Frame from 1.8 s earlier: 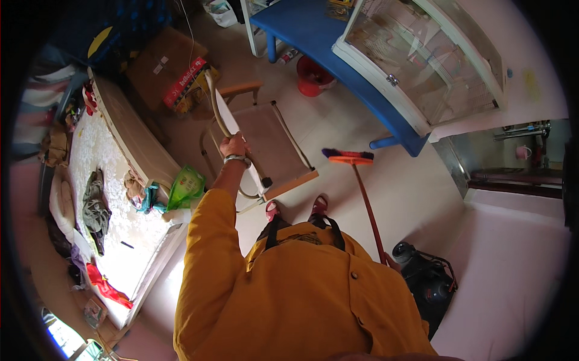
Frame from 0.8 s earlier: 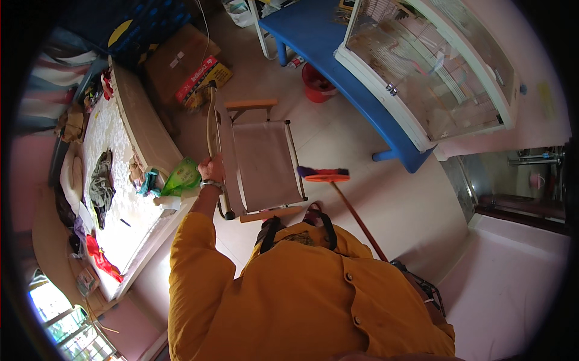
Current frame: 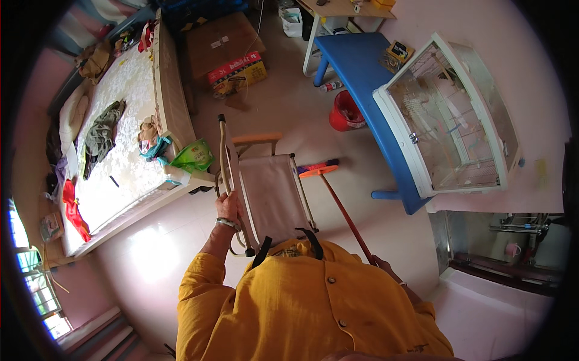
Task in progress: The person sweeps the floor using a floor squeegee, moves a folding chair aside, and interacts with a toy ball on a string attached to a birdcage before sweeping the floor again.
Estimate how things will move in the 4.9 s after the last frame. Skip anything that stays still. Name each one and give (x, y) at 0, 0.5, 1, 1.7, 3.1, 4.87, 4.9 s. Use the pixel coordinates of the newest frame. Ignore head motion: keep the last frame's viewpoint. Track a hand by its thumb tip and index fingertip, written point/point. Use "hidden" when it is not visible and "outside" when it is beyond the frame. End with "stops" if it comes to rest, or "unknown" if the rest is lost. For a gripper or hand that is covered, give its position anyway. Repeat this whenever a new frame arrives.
folding chair with wooden armrests: (260, 195) (257, 190) (273, 188) (262, 223) (242, 226) (246, 216) (246, 217)
orange broom with red handle: (340, 206) (329, 152) (325, 133) (259, 141) (301, 83) (295, 60) (294, 59)
left hand: (236, 187)/(234, 195) (223, 191)/(224, 199) (244, 213)/(247, 219) (250, 261)/(255, 267) (220, 274)/(223, 278) (223, 262)/(227, 268) (223, 263)/(227, 269)
right hand: (372, 266)/(374, 252) (358, 204)/(356, 190) (355, 164)/(349, 151) (299, 158)/(289, 149) (322, 120)/(321, 111) (292, 77)/(294, 76) (290, 75)/(292, 74)

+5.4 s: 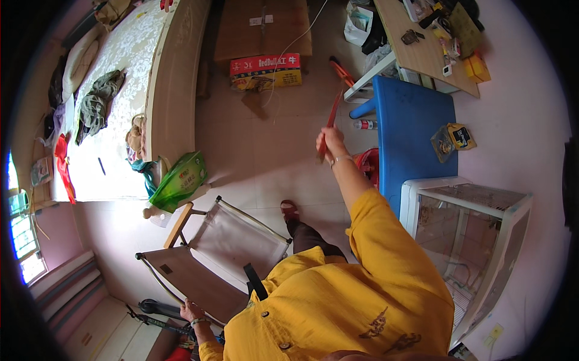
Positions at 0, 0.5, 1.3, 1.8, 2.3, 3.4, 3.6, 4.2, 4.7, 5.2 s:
folding chair with wooden armrests: (217, 256) (212, 261) (210, 271) (225, 276) (260, 268) (278, 163) (264, 163) (237, 167) (233, 161) (233, 164)
orange broom with red handle: (334, 110) (328, 177) (306, 237) (325, 252) (351, 286) (327, 274) (324, 274) (320, 275) (316, 283) (312, 271)
left hand: (188, 296)/(189, 302) (181, 292)/(183, 297) (177, 281)/(179, 287) (202, 282)/(204, 288) (229, 267)/(227, 276) (242, 152)/(241, 157) (217, 155)/(216, 163) (180, 170)/(181, 173) (183, 178)/(175, 174) (277, 258)/(279, 252)
right hand: (324, 126)/(328, 128) (332, 221)/(339, 201) (323, 282)/(325, 267) (355, 306)/(355, 296) (364, 342)/(370, 329) (327, 309)/(336, 298) (322, 315)/(331, 305) (309, 327)/(317, 318) (289, 352)/(296, 346) (288, 338)/(293, 331)

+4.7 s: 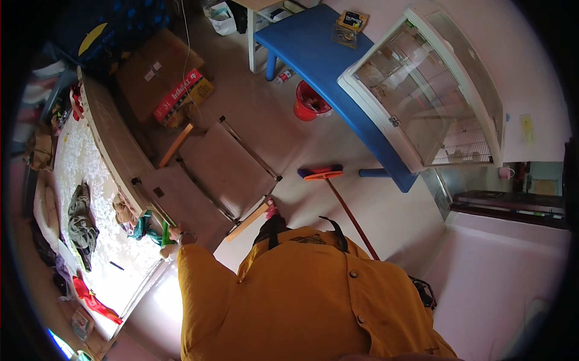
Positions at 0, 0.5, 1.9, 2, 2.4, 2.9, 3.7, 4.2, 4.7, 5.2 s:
orange broom with red handle: (347, 211) (334, 203) (318, 155) (329, 168) (362, 177) (348, 156) (359, 176) (334, 226) (327, 229) (329, 206)
left hand: (180, 220)/(173, 224) (294, 213)/(292, 208) (329, 194)/(330, 190) (340, 212)/(341, 208) (357, 215)/(360, 211) (343, 197)/(348, 193) (300, 219)/(299, 214) (323, 241)/(323, 236) (310, 252)/(323, 251) (308, 216)/(310, 214)
right hand: (382, 287)/(383, 277) (369, 277)/(369, 268) (356, 218)/(354, 206) (365, 240)/(364, 227) (365, 245)/(366, 233) (351, 211)/(353, 199) (359, 205)/(363, 199) (324, 310)/(326, 302) (299, 311)/(303, 306) (304, 272)/(309, 267)

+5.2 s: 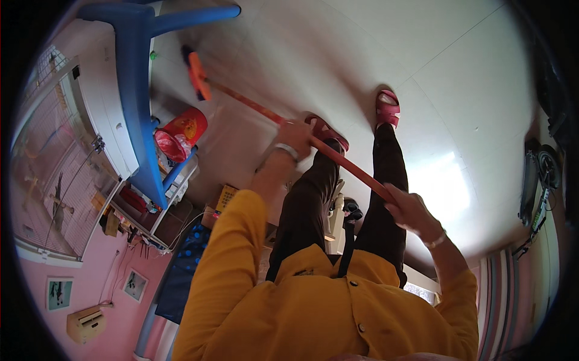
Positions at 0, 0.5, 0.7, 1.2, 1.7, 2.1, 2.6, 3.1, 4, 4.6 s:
orange broom with red handle: (279, 120) (213, 117) (198, 100) (228, 91) (223, 102) (229, 88) (256, 116) (361, 176) (272, 237) (180, 302)
left hand: (309, 139)/(306, 135) (223, 121)/(216, 113) (218, 102)/(210, 96) (263, 110)/(255, 104) (261, 116)/(255, 112) (266, 111)/(261, 108) (317, 150)/(313, 143) (434, 242)/(444, 219) (433, 196)/(436, 172) (349, 248)/(308, 202)
right hand: (390, 203)/(389, 186) (260, 138)/(261, 132) (239, 123)/(240, 119) (294, 166)/(291, 145) (295, 168)/(285, 164) (292, 187)/(283, 180) (352, 221)/(341, 215) outside/(432, 355) unknown

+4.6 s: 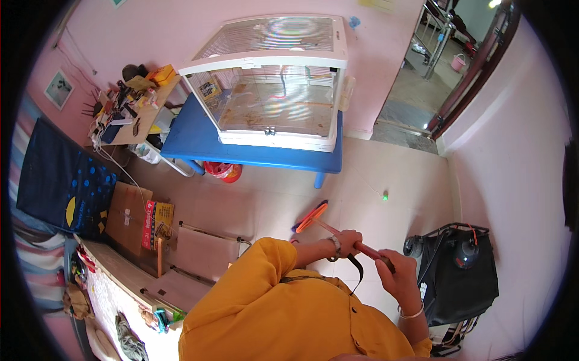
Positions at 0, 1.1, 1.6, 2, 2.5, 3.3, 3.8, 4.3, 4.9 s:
orange broom with red handle: (335, 232) (295, 184) (313, 183) (320, 181) (301, 173) (311, 145) (302, 172) stops
left hand: (359, 250)/(358, 243) (305, 182)/(304, 180) (316, 181)/(316, 180) (323, 182)/(324, 180) (302, 165)/(294, 162) (315, 141)/(309, 138) (307, 191)/(295, 182) (339, 216)/(332, 215) (352, 231)/(341, 220)
right hand: (381, 261)/(382, 253) (365, 186)/(358, 181) (398, 176)/(392, 173) (407, 178)/(401, 175) (406, 179)/(401, 177) (410, 191)/(406, 189) (408, 205)/(405, 204) (417, 208)/(414, 208) (409, 220)/(406, 221)

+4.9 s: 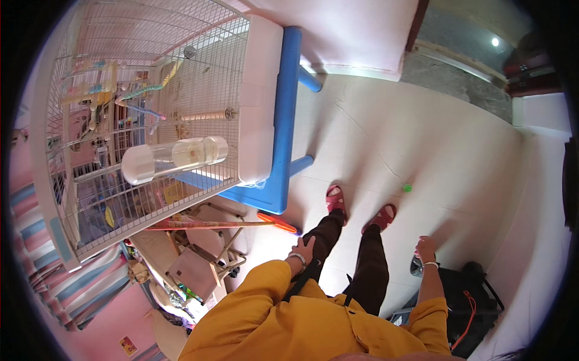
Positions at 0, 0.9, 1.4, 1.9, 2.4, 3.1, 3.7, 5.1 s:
green toy ball on a string: (407, 189) (408, 191) (383, 205) (341, 252) (357, 257) (353, 283) (82, 259) (83, 299)
left hand: (318, 258)/(313, 235) (311, 272)/(302, 249) (320, 267)/(315, 243) (319, 259)/(313, 238) (366, 259)/(369, 240) (344, 289)/(348, 261) (78, 274)/(76, 263) (87, 302)/(86, 289)
right hand: (421, 241)/(418, 238) (404, 198)/(407, 187) (395, 216)/(395, 212) (340, 254)/(341, 250) (359, 258)/(357, 253) (379, 295)/(369, 247) (488, 208)/(485, 194) unknown

